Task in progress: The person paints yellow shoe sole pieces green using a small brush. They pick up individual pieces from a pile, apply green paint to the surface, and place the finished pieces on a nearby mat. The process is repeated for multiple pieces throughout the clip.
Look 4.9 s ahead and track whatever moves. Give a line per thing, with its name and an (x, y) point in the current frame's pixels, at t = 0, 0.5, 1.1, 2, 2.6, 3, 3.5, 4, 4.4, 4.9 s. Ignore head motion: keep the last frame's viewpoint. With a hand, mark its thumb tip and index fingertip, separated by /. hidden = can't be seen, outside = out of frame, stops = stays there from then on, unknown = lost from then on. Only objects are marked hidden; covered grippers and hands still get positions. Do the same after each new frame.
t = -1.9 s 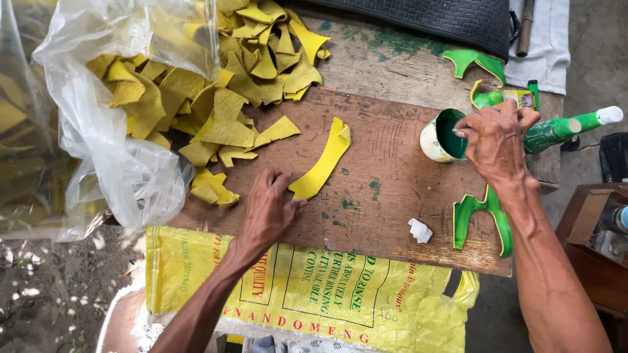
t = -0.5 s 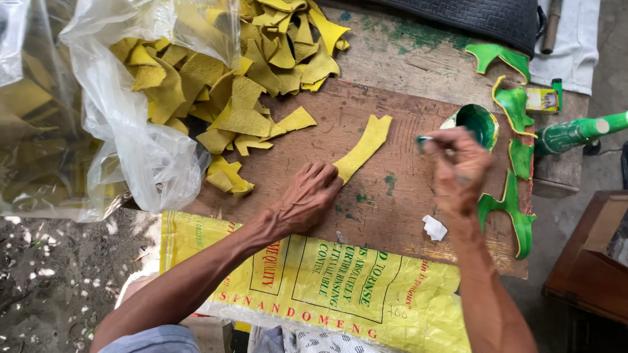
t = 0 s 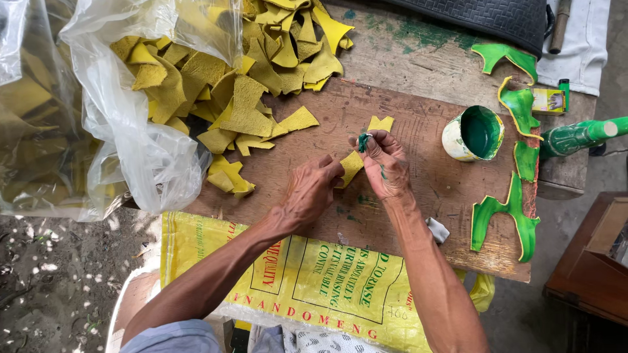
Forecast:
small green-tipped paint brush: (364, 142) (362, 146) (360, 150) (362, 149) (362, 153) (438, 147) (404, 171) (421, 204) (403, 162) (329, 214)
long curved sole strip: (359, 157) (355, 161) (360, 159) (360, 159) (362, 161) (346, 179) (378, 145) (343, 174) (351, 177) (344, 165)
left hand: (335, 181)/(337, 178) (337, 218)/(340, 184) (355, 215)/(340, 175) (358, 207)/(343, 172) (335, 202)/(345, 185) (346, 158)/(352, 157) (393, 94)/(395, 100) (328, 140)/(320, 146) (335, 231)/(321, 209) (328, 261)/(326, 235)
right hand: (371, 144)/(370, 138) (370, 146)/(370, 140) (367, 148)/(367, 141) (368, 149)/(368, 143) (368, 151)/(368, 145) (443, 147)/(446, 140) (411, 172)/(412, 165) (429, 208)/(430, 203) (395, 167)/(397, 167) (338, 209)/(330, 210)

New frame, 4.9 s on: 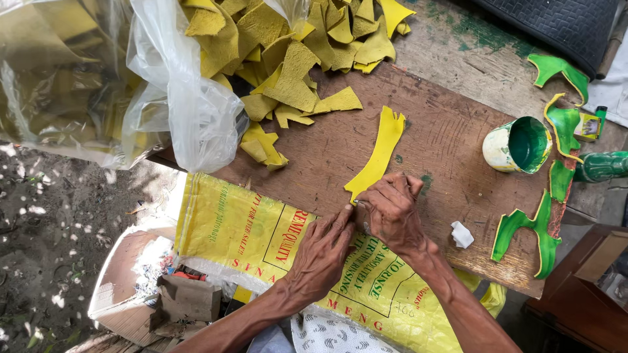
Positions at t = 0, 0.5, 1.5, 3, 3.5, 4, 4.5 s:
small green-tipped paint brush: (359, 203) (366, 187) (352, 190) (363, 196) (359, 199) (360, 209) (375, 180)
long curved sole strip: (381, 157) (383, 156) (383, 151) (380, 155) (384, 158) (380, 173) (377, 174)
left hand: (348, 250)/(350, 223) (347, 255)/(352, 224) (358, 264)/(354, 227) (361, 206)/(349, 177) (359, 209)/(348, 184) (347, 218)/(341, 189) (343, 219)/(337, 191)
right hand: (369, 200)/(361, 199) (368, 184)/(371, 181) (352, 181)/(357, 182) (364, 197)/(366, 194) (375, 185)/(368, 192) (367, 202)/(367, 206) (385, 173)/(374, 181)

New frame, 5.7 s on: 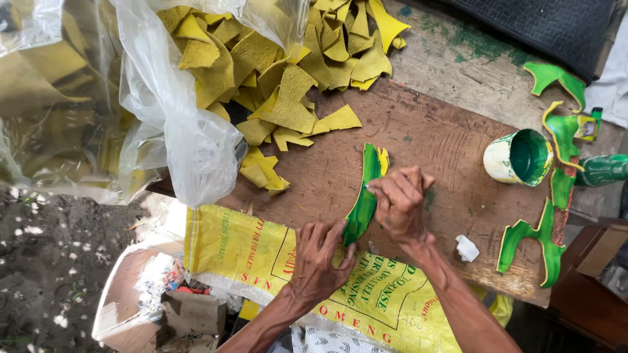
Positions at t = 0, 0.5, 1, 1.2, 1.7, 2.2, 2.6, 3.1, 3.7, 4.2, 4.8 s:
small green-tipped paint brush: (369, 186) (367, 183) (365, 168) (376, 133) (392, 123) (406, 119) (372, 143) (385, 163) (362, 217) (376, 155) (417, 200)
long curved sole strip: (366, 194) (362, 191) (362, 192) (364, 190) (365, 189) (367, 183) (367, 182) (365, 169) (367, 165) (368, 170) (368, 171)
left hand: (349, 246)/(343, 219) (348, 243)/(343, 216) (349, 244)/(338, 213) (349, 243)/(337, 212) (352, 240)/(339, 210) (355, 232)/(343, 205) (355, 233)/(344, 206) (340, 143)/(368, 109) (360, 130)/(356, 130) (360, 131)/(357, 128) (369, 223)/(353, 173)
right hand: (377, 178)/(375, 184) (379, 170)/(374, 177) (377, 160)/(369, 167) (382, 131)/(376, 142) (392, 125)/(389, 133) (410, 126)/(403, 134) (376, 138)/(370, 148) (389, 159)/(388, 158) (379, 195)/(367, 202) (380, 156)/(377, 164) (421, 200)/(423, 196)

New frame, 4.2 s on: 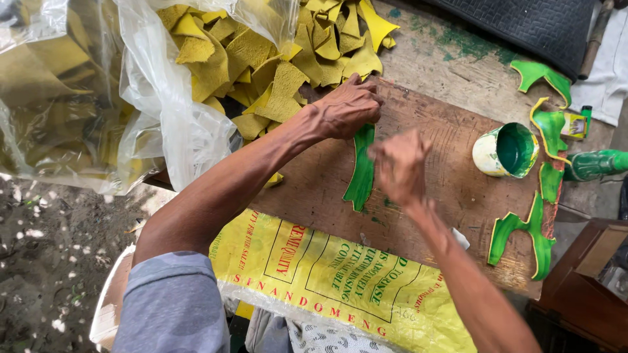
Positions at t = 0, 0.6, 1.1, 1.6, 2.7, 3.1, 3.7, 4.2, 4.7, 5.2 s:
small green-tipped paint brush: (371, 152) (410, 195) (351, 216) (375, 166) (460, 238) (462, 240) (449, 230) (449, 231) (433, 229) (408, 163)
long curved sole strip: (363, 167) (361, 166) (361, 192) (360, 194) (498, 72) (512, 89) (518, 80) stops
broad forked yellow sole piece: hidden hidden hidden hidden hidden hidden hidden hidden (341, 69) (297, 141)
left hand: (356, 130)/(352, 127) (364, 218)/(348, 168) (341, 241)/(338, 206) (342, 240)/(337, 206) (484, 117)/(477, 88) (497, 80)/(481, 85) (356, 77)/(353, 73) (350, 64)/(344, 65) (347, 101)/(349, 83) (364, 159)/(368, 159)
right hand: (374, 153)/(372, 161) (414, 195)/(416, 191) (359, 211)/(354, 212) (377, 163)/(379, 166) (460, 241)/(468, 239) (463, 243)/(471, 240) (451, 233)/(457, 231) (450, 234)/(455, 230) (436, 231)/(441, 227) (415, 169)/(416, 163)

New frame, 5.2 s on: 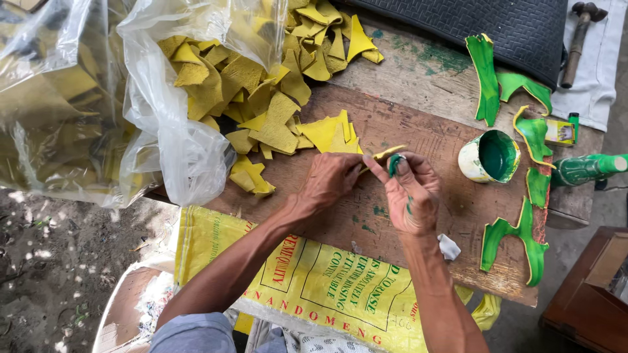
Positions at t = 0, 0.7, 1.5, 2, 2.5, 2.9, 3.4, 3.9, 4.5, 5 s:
small green-tipped paint brush: (394, 164) (391, 183) (439, 214) (461, 224) (392, 219) (387, 217) (389, 213) (396, 213) (394, 187) (385, 184)
triangular yellow sole piece: hidden (351, 68) (372, 124) (379, 190) (396, 201) (359, 205) stops
small notched yellow sole piece: hidden hidden hidden (325, 115) (325, 115) (316, 111) (358, 84) (303, 130) (354, 175) (355, 181)
pointed rough-backed yellow sole piece: hidden hidden hidden (308, 132) (308, 132) (287, 128) (336, 90) (318, 141) (341, 152) (346, 159)
broad forked yellow sole piece: (329, 133) (329, 133) (329, 133) (329, 133) (329, 133) (329, 133) hidden hidden hidden (270, 135)
left hand: (357, 164)/(361, 164) (334, 117)/(340, 104) (325, 136)/(337, 128) (388, 227)/(387, 190) (361, 214)/(355, 170) (326, 121)/(331, 95) (328, 76)/(320, 71) (297, 118)/(298, 105) (357, 184)/(353, 164) (275, 132)/(276, 114)
right hand: (402, 169)/(402, 164) (397, 185)/(397, 181) (442, 215)/(447, 211) (460, 229)/(468, 223) (397, 218)/(400, 215) (393, 219)/(394, 215) (394, 216)/(396, 212) (400, 213)/(404, 210) (399, 188)/(402, 183) (388, 181)/(389, 178)

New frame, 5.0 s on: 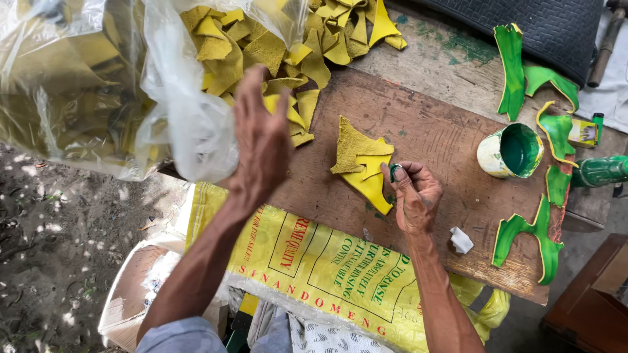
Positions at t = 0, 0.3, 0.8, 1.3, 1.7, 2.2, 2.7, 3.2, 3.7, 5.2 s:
small green-tipped paint brush: (394, 173) (393, 173) (389, 174) (376, 173) (387, 191) (399, 190) (396, 202) (365, 204) (391, 189) (376, 134)
small notched yellow sole piece: (374, 164) (374, 164) (374, 164) (374, 164) (374, 164) (312, 132) (345, 189) (340, 177) (347, 193) (320, 166)
pointed rough-backed yellow sole piece: (355, 146) (359, 147) (345, 157) (317, 108) (294, 127) stops
broad forked yellow sole piece: (283, 108) (267, 103) stops
left hand: (285, 115)/(288, 95) (348, 144)/(340, 113) (335, 153)/(336, 137) (311, 110)/(316, 105) (344, 152)/(342, 132) (297, 131)/(297, 115) (326, 199)/(325, 172) (352, 220)/(339, 179) (341, 190)/(338, 180) (360, 202)/(352, 204)
right hand: (398, 170)/(398, 167) (395, 171)/(397, 167) (393, 173)/(396, 169) (379, 172)/(381, 167) (393, 188)/(395, 184) (402, 189)/(403, 185) (397, 203)/(399, 198) (370, 203)/(371, 199) (393, 187)/(396, 183) (384, 128)/(386, 128)

